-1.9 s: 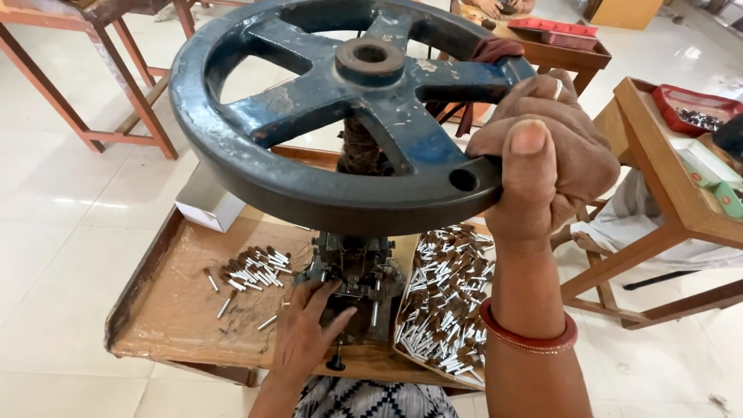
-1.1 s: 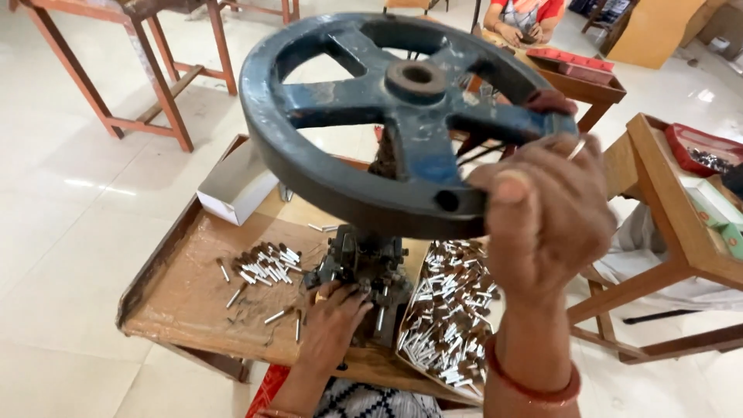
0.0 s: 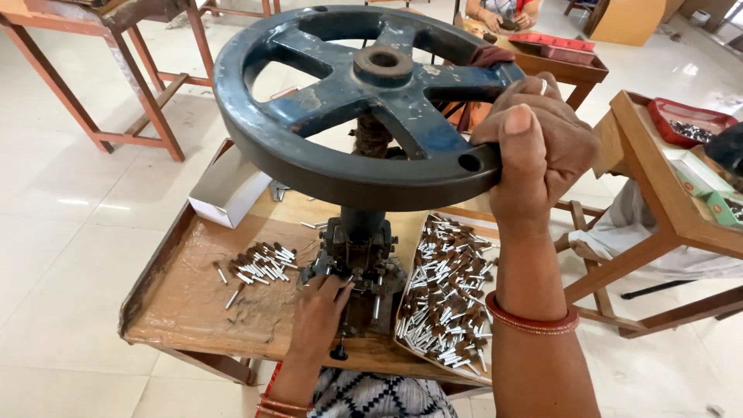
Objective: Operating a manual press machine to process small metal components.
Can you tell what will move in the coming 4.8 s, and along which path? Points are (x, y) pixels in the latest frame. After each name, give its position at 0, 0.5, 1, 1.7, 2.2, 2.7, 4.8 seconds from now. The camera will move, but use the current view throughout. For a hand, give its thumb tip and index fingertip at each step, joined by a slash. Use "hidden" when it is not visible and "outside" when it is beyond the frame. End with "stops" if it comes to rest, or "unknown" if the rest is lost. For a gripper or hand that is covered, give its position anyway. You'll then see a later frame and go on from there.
blue press flywheel: (380, 88) (386, 80) (368, 88) (383, 89) (378, 85) (389, 82) (414, 79)
small metal pin with brown tip: hidden hidden hidden (294, 324) (348, 289) hidden hidden
left hand: (351, 286)/(341, 284) (366, 310)/(348, 278) (359, 297)/(348, 285) (298, 332)/(283, 323) (349, 298)/(342, 293) (369, 318)/(353, 281) (219, 312)/(208, 303)
right hand: (519, 111)/(478, 137) (527, 106)/(481, 129) (365, 159)/(383, 169) (494, 125)/(458, 141) (519, 107)/(479, 136) (537, 105)/(489, 139) (524, 144)/(504, 156)

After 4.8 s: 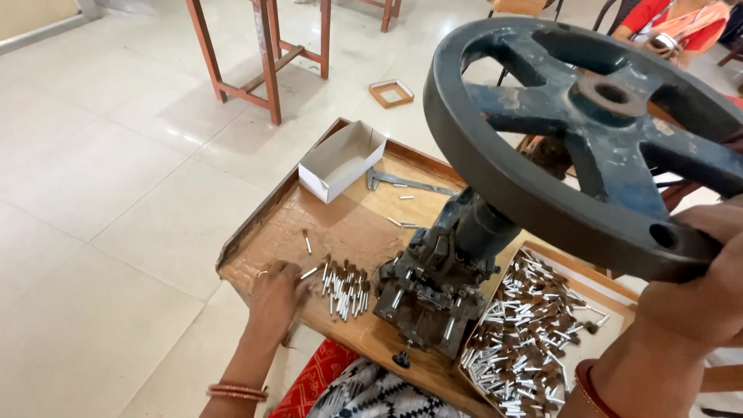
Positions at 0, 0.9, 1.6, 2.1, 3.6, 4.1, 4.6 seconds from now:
blue press flywheel: (604, 122) (606, 142) (615, 141) (558, 138) (613, 146) (611, 135) (590, 128)
left hand: (305, 286)/(299, 274) (435, 322)/(429, 293) (429, 328)/(430, 306) (455, 331)/(475, 322) (440, 342)/(433, 301) (438, 333)/(431, 302) (439, 322)/(452, 312)
right hand: (742, 235)/(692, 237) outside/(682, 227) (641, 202)/(609, 242) outside/(650, 230) outside/(697, 224) outside/(672, 239) outside/(677, 227)

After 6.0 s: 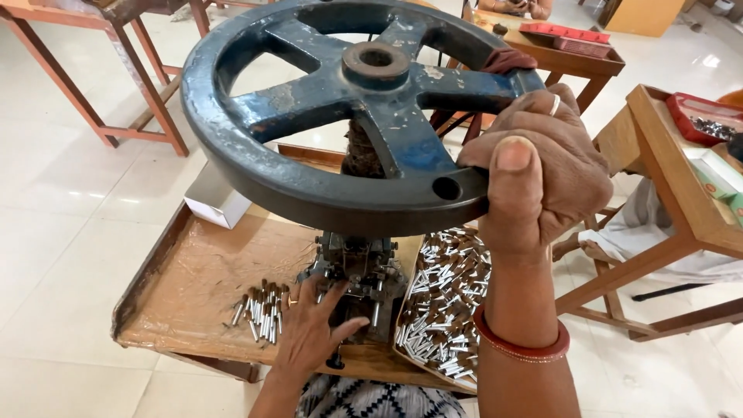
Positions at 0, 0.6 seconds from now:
left hand: (366, 320)/(344, 279) (361, 306)/(356, 289)
right hand: (514, 138)/(469, 156) (266, 166)/(327, 203)

